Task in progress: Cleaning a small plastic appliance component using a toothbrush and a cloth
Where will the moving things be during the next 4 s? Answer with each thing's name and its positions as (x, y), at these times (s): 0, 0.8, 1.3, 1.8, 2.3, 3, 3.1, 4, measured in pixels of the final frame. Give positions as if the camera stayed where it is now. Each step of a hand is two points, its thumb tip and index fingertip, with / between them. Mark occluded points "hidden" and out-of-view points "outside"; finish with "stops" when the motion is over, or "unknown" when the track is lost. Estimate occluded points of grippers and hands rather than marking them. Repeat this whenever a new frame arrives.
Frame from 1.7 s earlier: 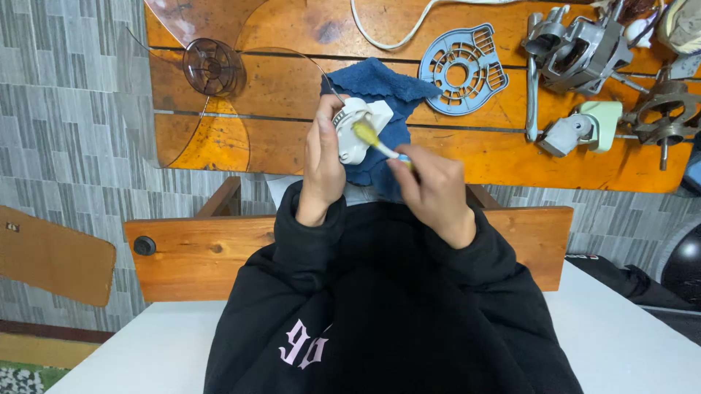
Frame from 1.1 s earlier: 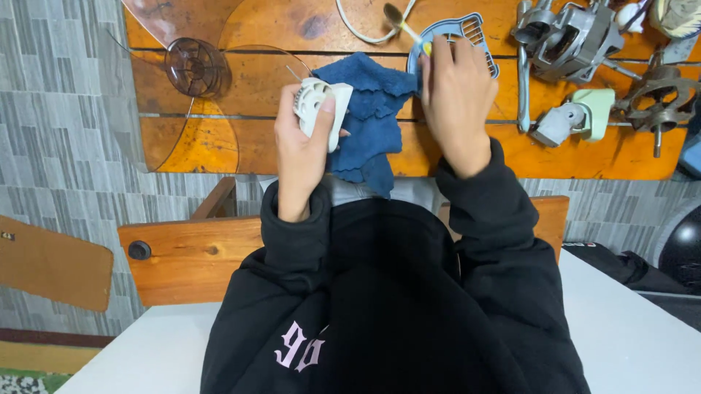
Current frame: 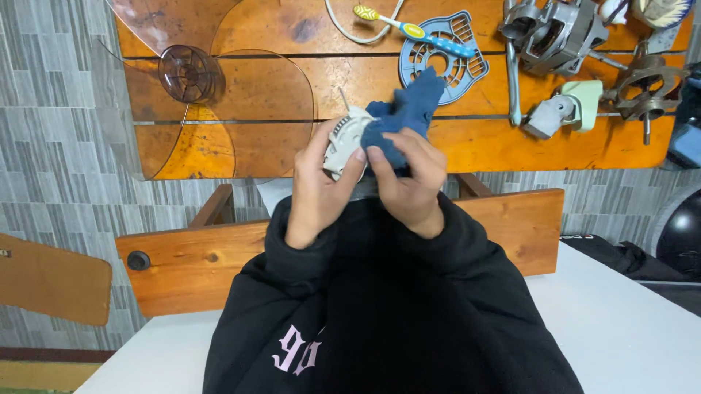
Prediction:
white plastic fan component: (348, 140) (359, 137) (355, 139) (338, 124) (359, 134) (333, 133) (338, 134) (340, 140)
dark blue cloth: (405, 118) (419, 125) (417, 122) (415, 126) (422, 114) (413, 121) (416, 121) (407, 131)
left hand: (358, 151)/(351, 118) (350, 146)/(353, 120) (344, 145)/(348, 120) (317, 105)/(341, 102) (357, 132)/(355, 111) (327, 120)/(331, 111) (331, 121)/(336, 113) (332, 125)/(341, 122)
right hand: (367, 148)/(379, 140) (369, 148)/(370, 141) (367, 148)/(375, 144) (389, 162)/(395, 159) (383, 124)/(400, 156) (355, 140)/(377, 170) (351, 142)/(377, 169) (362, 149)/(364, 168)

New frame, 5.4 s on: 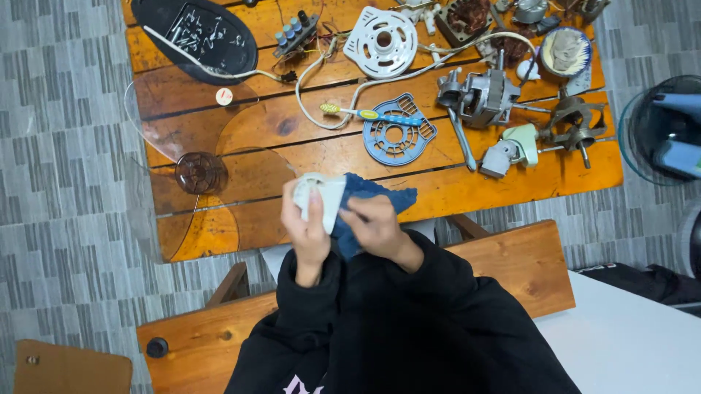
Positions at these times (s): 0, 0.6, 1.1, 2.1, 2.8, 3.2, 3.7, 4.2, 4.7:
white plastic fan component: (322, 198) (316, 196) (319, 194) (317, 193) (305, 195) (312, 196) (315, 203) (306, 204) (313, 209)
dark blue cloth: (367, 200) (353, 210) (353, 204) (356, 200) (349, 195) (348, 200) (346, 185) (351, 178) (355, 185)
left hand: (313, 193)/(313, 183) (307, 191)/(307, 184) (311, 186)/(317, 178) (306, 190)/(308, 180) (296, 182)/(305, 183) (301, 182)/(300, 168) (299, 186)/(309, 182) (289, 196)/(302, 190) (300, 198)/(310, 198)
right hand: (338, 207)/(355, 227) (343, 194)/(341, 190) (340, 179)/(342, 191) (339, 198)/(346, 211) (327, 204)/(323, 203) (339, 190)/(342, 203) (325, 204)/(336, 221) (327, 196)/(332, 212) (335, 201)/(358, 225)

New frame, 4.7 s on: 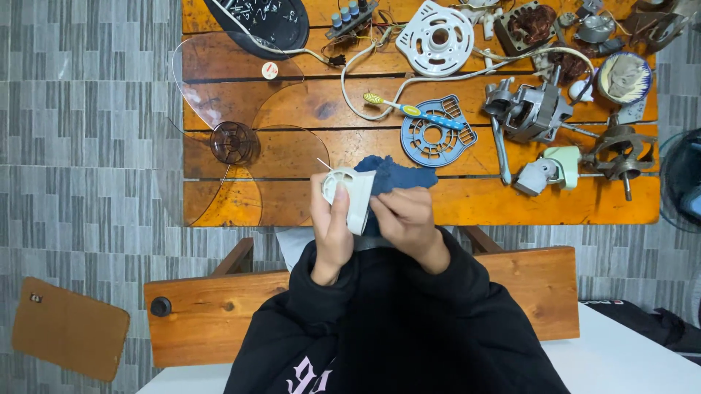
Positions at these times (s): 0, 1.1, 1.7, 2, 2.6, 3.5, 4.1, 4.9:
white plastic fan component: (349, 196) (338, 194) (338, 190) (352, 197) (351, 189) (352, 173) (345, 175) (343, 188)
dark blue cloth: (392, 178) (390, 186) (389, 186) (395, 185) (391, 192) stops
left hand: (339, 182)/(348, 184) (322, 189)/(329, 183) (321, 182)/(331, 178) (336, 190)/(344, 185) (336, 179)/(346, 173) (334, 157)/(343, 148) (331, 157)/(340, 141) (329, 174)/(339, 160)
right hand: (370, 191)/(388, 218) (354, 215)/(376, 236) (357, 216)/(362, 228) (364, 218)/(371, 234) (366, 223)/(366, 228) (375, 200)/(379, 232) (361, 220)/(371, 244) (363, 220)/(357, 210)

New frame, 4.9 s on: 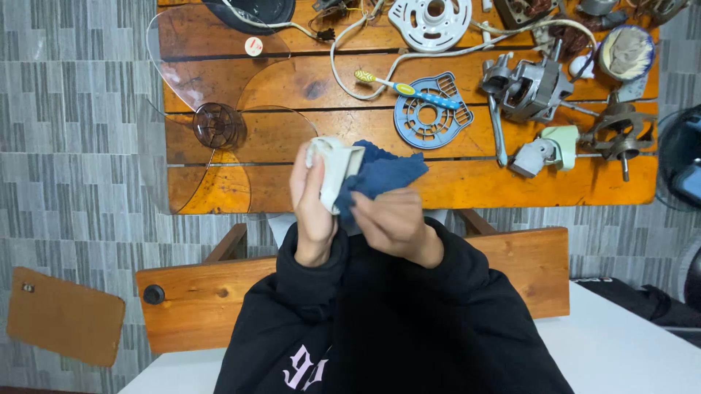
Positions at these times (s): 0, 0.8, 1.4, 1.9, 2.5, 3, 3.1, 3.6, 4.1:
white plastic fan component: (334, 172) (326, 175) (346, 185) (342, 178) (348, 175) (354, 186) (348, 188) (337, 187) (355, 180)
dark blue cloth: (382, 175) (376, 178) (384, 177) (386, 163) (385, 158) (388, 156) (390, 156) (389, 161) (393, 161)
left hand: (319, 157)/(329, 142) (306, 166)/(316, 157) (327, 181)/(332, 170) (329, 151)/(352, 167) (331, 160)/(345, 148) (338, 184)/(340, 174) (336, 187)/(335, 176) (325, 189)/(320, 178) (368, 191)/(338, 170)
right hand: (355, 205)/(349, 196) (346, 219)/(348, 223) (360, 216)/(358, 229) (404, 189)/(401, 194) (363, 184)/(362, 180) (379, 175)/(378, 169) (373, 177)/(373, 173) (362, 189)/(359, 190) (381, 183)/(374, 183)

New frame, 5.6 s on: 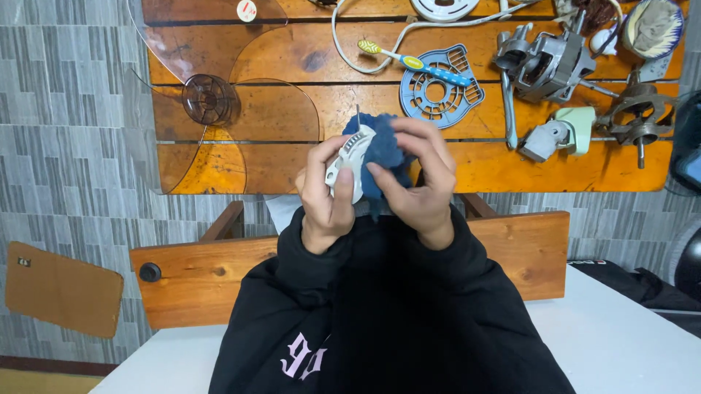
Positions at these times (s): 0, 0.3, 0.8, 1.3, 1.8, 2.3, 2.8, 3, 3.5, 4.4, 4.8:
white plastic fan component: (349, 162) (355, 167) (354, 170) (356, 167) (353, 163) (353, 163) (366, 162) (374, 165) (380, 171) (383, 163) (380, 165)
dark blue cloth: (381, 150) (381, 148) (382, 146) (386, 144) (391, 142) (388, 144) (400, 145) (401, 144) (392, 140) (388, 140) (385, 139)
left hand: (344, 172)/(347, 138) (340, 172)/(353, 147) (340, 175)/(355, 151) (341, 168)/(355, 146) (321, 163)/(337, 140) (329, 169)/(342, 146) (372, 174)/(362, 155) (376, 184)/(376, 166) (380, 182)/(395, 177) (384, 188)/(387, 172) (383, 184)/(387, 171)
right hand: (370, 156)/(388, 136) (379, 162)/(394, 138) (375, 165)/(389, 145) (387, 152)/(388, 153) (366, 178)/(376, 182) (360, 179)/(365, 189) (434, 152)/(427, 151) (427, 158)/(421, 150) (417, 170)/(419, 163) (414, 182)/(416, 176) (403, 168)/(405, 147)

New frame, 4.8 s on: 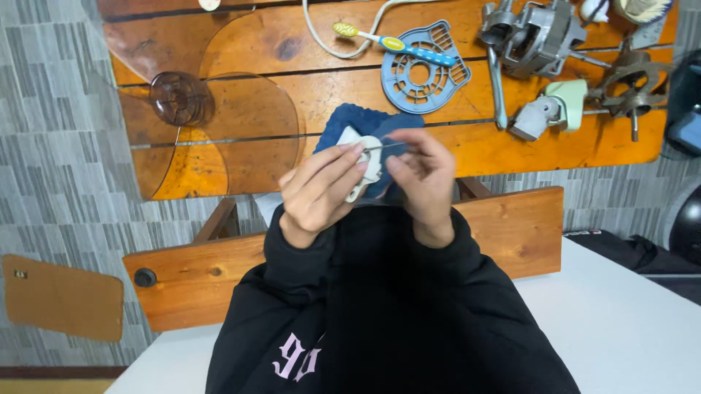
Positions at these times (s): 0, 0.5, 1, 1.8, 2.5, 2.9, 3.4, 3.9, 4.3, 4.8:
white plastic fan component: (360, 162) (330, 180) (315, 182) (331, 193) (334, 199) (339, 208) (331, 205) (317, 197) (315, 188) (324, 187)
dark blue cloth: (367, 131) (366, 136) (368, 139) (360, 141) (357, 140) (363, 145) (373, 148) (386, 148) (390, 143) (394, 138)
left hand: (365, 182)/(369, 168) (355, 206)/(305, 203) (272, 203)/(275, 163) (318, 161)/(347, 162) (333, 158)/(349, 168) (340, 172)/(355, 182) (329, 170)/(342, 177) (310, 157)/(324, 166) (305, 146)/(319, 155) (316, 149)/(326, 156)
right hand: (387, 162)/(389, 138) (364, 170)/(355, 151) (355, 184)/(360, 170) (344, 183)/(351, 177) (356, 189)/(362, 187) (366, 191)/(373, 193) (350, 202)/(351, 198) (341, 196)/(341, 194) (338, 182)/(335, 178) (348, 174)/(347, 167)

